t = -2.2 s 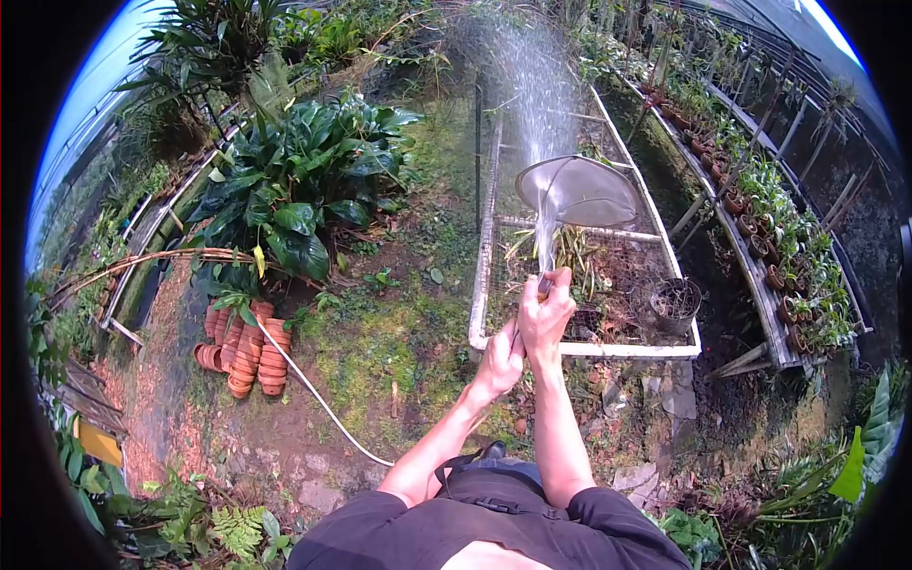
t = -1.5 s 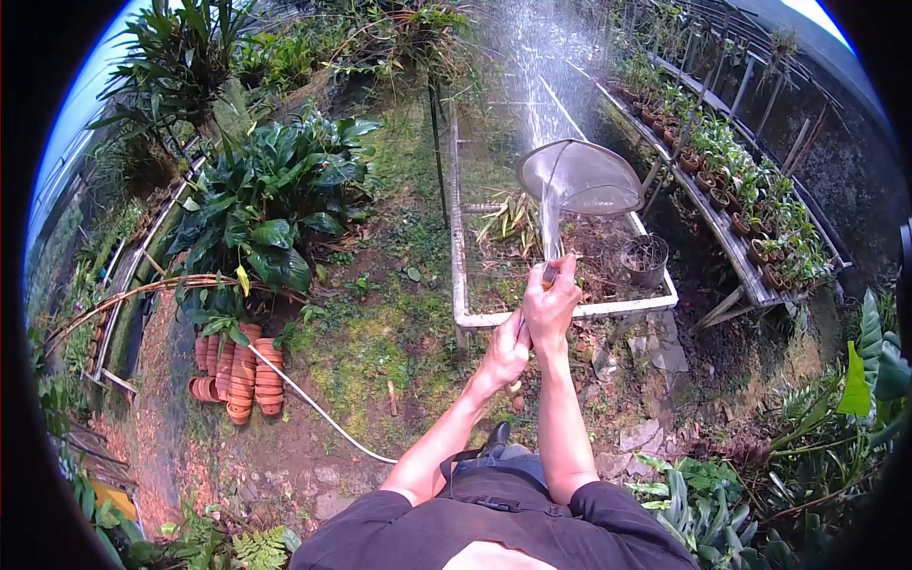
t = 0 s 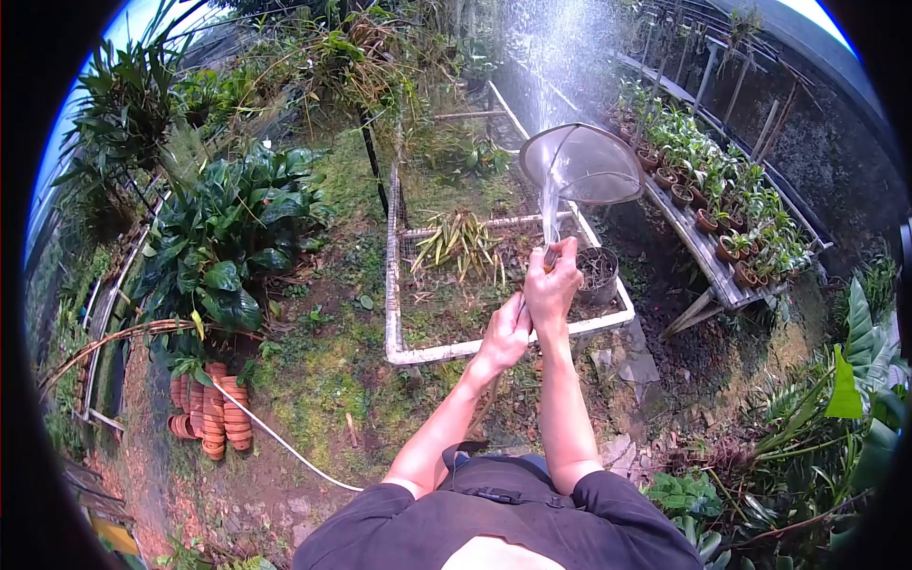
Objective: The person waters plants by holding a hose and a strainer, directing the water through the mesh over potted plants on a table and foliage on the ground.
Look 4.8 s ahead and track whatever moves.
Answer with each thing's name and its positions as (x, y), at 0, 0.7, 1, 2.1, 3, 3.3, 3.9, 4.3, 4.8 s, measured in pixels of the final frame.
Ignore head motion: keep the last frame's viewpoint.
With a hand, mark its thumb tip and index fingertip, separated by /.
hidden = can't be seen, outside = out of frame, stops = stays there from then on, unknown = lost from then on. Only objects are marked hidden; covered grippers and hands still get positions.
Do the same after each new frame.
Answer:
metal mesh strainer: (581, 165) (569, 180) (579, 171) (606, 165) (490, 172) (485, 184) (558, 214) (620, 226) (579, 236)
garden hose: (296, 453) (269, 417) (300, 420) (438, 431) (343, 443) (334, 443) (428, 439) (501, 428) (467, 433)
left hand: (530, 304)/(535, 306) (509, 302)/(517, 298) (530, 294)/(537, 290) (591, 272)/(593, 270) (498, 295)/(501, 291) (493, 303)/(497, 297) (567, 313)/(569, 313) (626, 315)/(626, 316) (590, 326)/(592, 330)
right hand: (542, 249)/(552, 248) (522, 250)/(533, 251) (541, 241)/(552, 241) (595, 228)/(603, 226) (487, 246)/(497, 242) (483, 255)/(492, 252) (563, 271)/(570, 267) (624, 278)/(628, 274) (587, 288)/(591, 284)

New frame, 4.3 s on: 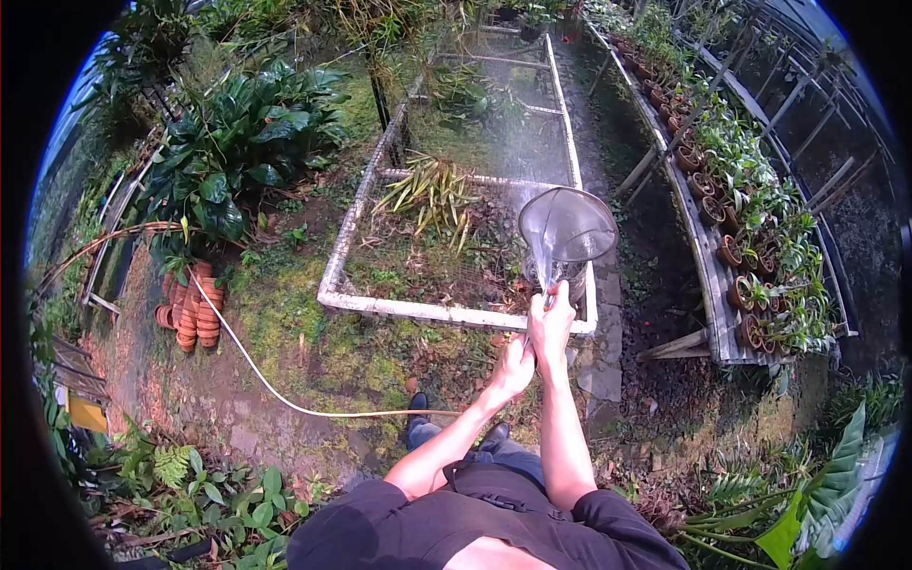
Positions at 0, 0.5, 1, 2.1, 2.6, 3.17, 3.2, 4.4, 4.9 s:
metal mesh strainer: (567, 225) (506, 224) (452, 253) (590, 350) (477, 259) (580, 281) (591, 291) (777, 474) (807, 443)
garden hose: (311, 412) (287, 402) (255, 374) (311, 434) (261, 406) (263, 404) (264, 406) (612, 450) (719, 475)
left hand: (530, 342)/(534, 342) (479, 338)/(484, 342) (421, 357)/(431, 361) (532, 443)/(539, 448) (446, 376)/(458, 378) (496, 389)/(509, 384) (503, 394)/(516, 389) (714, 501)/(705, 505) (763, 465)/(753, 472)
right hand: (540, 295)/(550, 292) (484, 293)/(493, 289) (423, 311)/(431, 309) (554, 408)/(562, 406) (447, 331)/(457, 328) (520, 345)/(529, 347) (530, 353)/(538, 356) (744, 488)/(744, 494) (781, 454)/(781, 459)

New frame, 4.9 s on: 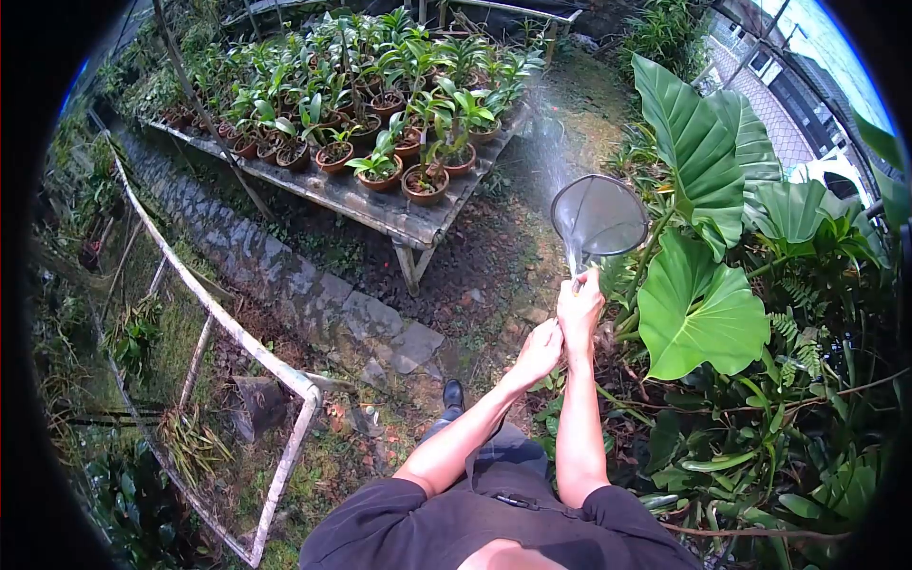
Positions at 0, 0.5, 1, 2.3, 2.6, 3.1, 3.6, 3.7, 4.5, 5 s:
metal mesh strainer: (598, 217) (587, 171) (561, 183) (568, 223) (552, 254) (501, 310) (452, 311) (450, 309) (503, 243) (467, 270)
garden hose: (499, 425) (306, 542) (345, 492) (451, 443) (524, 331) (348, 569) outside outside (305, 553) outside
left hand: (559, 324)/(560, 340) (562, 261)/(564, 278) (544, 272)/(547, 289) (517, 335)/(520, 350) (509, 367)/(510, 384) (476, 424)/(481, 440) (449, 428)/(460, 442) (446, 426)/(458, 438) (456, 371)/(462, 388) (424, 400)/(429, 421)
right hand: (570, 283)/(580, 284) (568, 223)/(577, 224) (546, 237)/(553, 237) (531, 291)/(540, 292) (520, 326)/(529, 325) (480, 387)/(489, 385) (447, 391)/(454, 385) (444, 388)/(451, 382) (465, 323)/(478, 325) (431, 353)/(443, 350)

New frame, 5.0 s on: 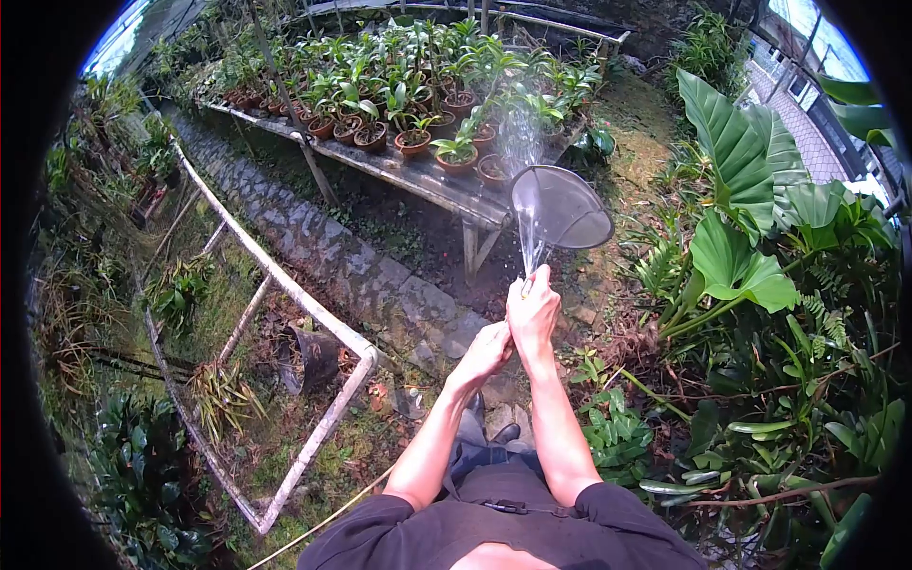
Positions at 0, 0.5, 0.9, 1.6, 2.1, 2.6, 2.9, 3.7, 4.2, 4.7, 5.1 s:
metal mesh strainer: (560, 208) (517, 225) (478, 224) (447, 221) (422, 224) (408, 227) (387, 229) (395, 210) (407, 194) (419, 196) (417, 206)
garden hose: (335, 514) (410, 400) (380, 396) (368, 392) (354, 400) (351, 405) (350, 406) (345, 391) (348, 376) (349, 373) (357, 382)
left hand: (511, 323)/(512, 346) (459, 331)/(458, 351) (425, 326)/(422, 348) (403, 325)/(404, 347) (385, 328)/(387, 351) (376, 332)/(381, 354) (368, 333)/(373, 356) (369, 317)/(373, 338) (374, 302)/(378, 325) (382, 304)/(387, 325) (387, 312)/(390, 333)
right hand: (522, 279)/(533, 278) (472, 291)/(486, 290) (440, 292)/(451, 290) (419, 289)/(429, 288) (402, 292)/(410, 290) (391, 297)/(398, 293) (376, 298)/(383, 294) (379, 280)/(386, 277) (388, 266)/(395, 263) (391, 267)/(398, 265) (395, 272)/(402, 270)

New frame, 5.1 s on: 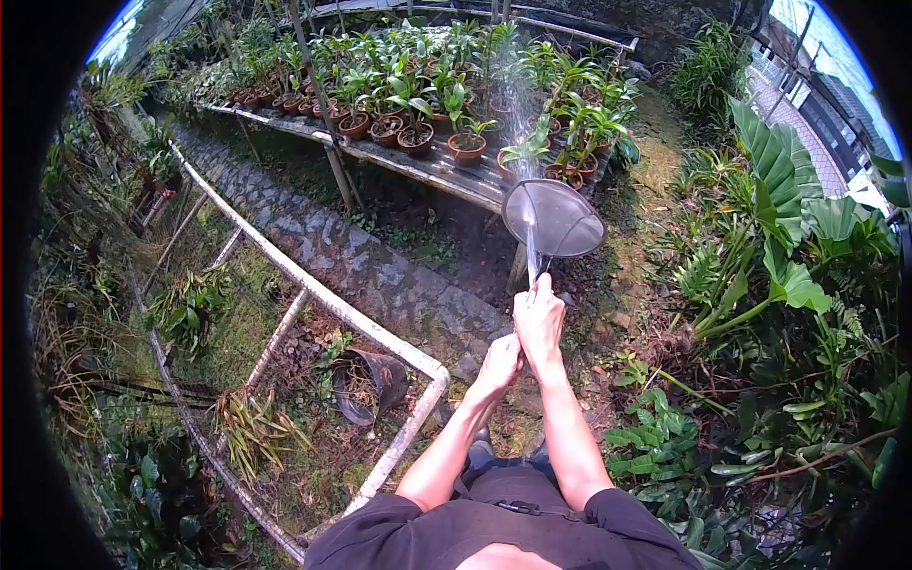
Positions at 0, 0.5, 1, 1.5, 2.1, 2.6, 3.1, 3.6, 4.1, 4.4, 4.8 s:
metal mesh strainer: (553, 219) (555, 227) (536, 233) (542, 239) (601, 261) (598, 275) (659, 266) (616, 246) (557, 236) (545, 236) (538, 233)
garden hose: (490, 413) (493, 418) (489, 426) (485, 432) (511, 438) (510, 441) (523, 435) (510, 437) (494, 428) stops
left hand: (519, 333)/(523, 356) (523, 337)/(526, 360) (513, 347)/(519, 369) (512, 351)/(517, 374) (554, 363)/(554, 384) (550, 373)/(549, 394) (595, 352)/(588, 375) (564, 347)/(560, 368) (526, 345)/(530, 366) (519, 344)/(524, 365) (518, 344)/(522, 363)
right hand: (530, 290)/(537, 288) (535, 296)/(540, 293) (520, 306)/(526, 302) (523, 312)/(528, 308) (570, 326)/(576, 323) (566, 336)/(572, 335) (614, 321)/(620, 321) (580, 310)/(586, 308) (536, 306)/(542, 303) (528, 305)/(532, 302) (523, 302)/(529, 300)

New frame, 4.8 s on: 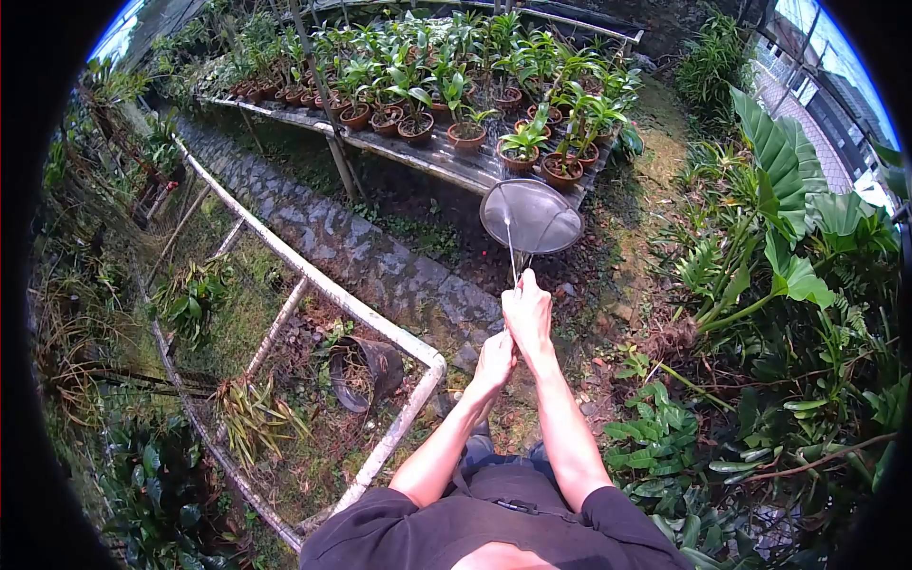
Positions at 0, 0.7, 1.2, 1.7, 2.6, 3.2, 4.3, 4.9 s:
metal mesh strainer: (532, 218) (482, 219) (461, 225) (468, 221) (483, 217) (494, 218) (502, 220) (509, 221)
garden hose: (484, 412) outside (326, 555) (310, 560) outside outside stops
left hand: (510, 330)/(514, 350) (482, 336)/(490, 357) (469, 341)/(481, 363) (472, 341)/(483, 350) (481, 337)/(490, 343) (490, 338)/(498, 348) stops
right hand: (515, 288)/(522, 286) (478, 294)/(486, 290) (463, 300)/(471, 296) (464, 300)/(474, 291) (474, 294)/(484, 290) (487, 292)/(495, 292) (489, 295)/(495, 297) (494, 298)/(500, 297)

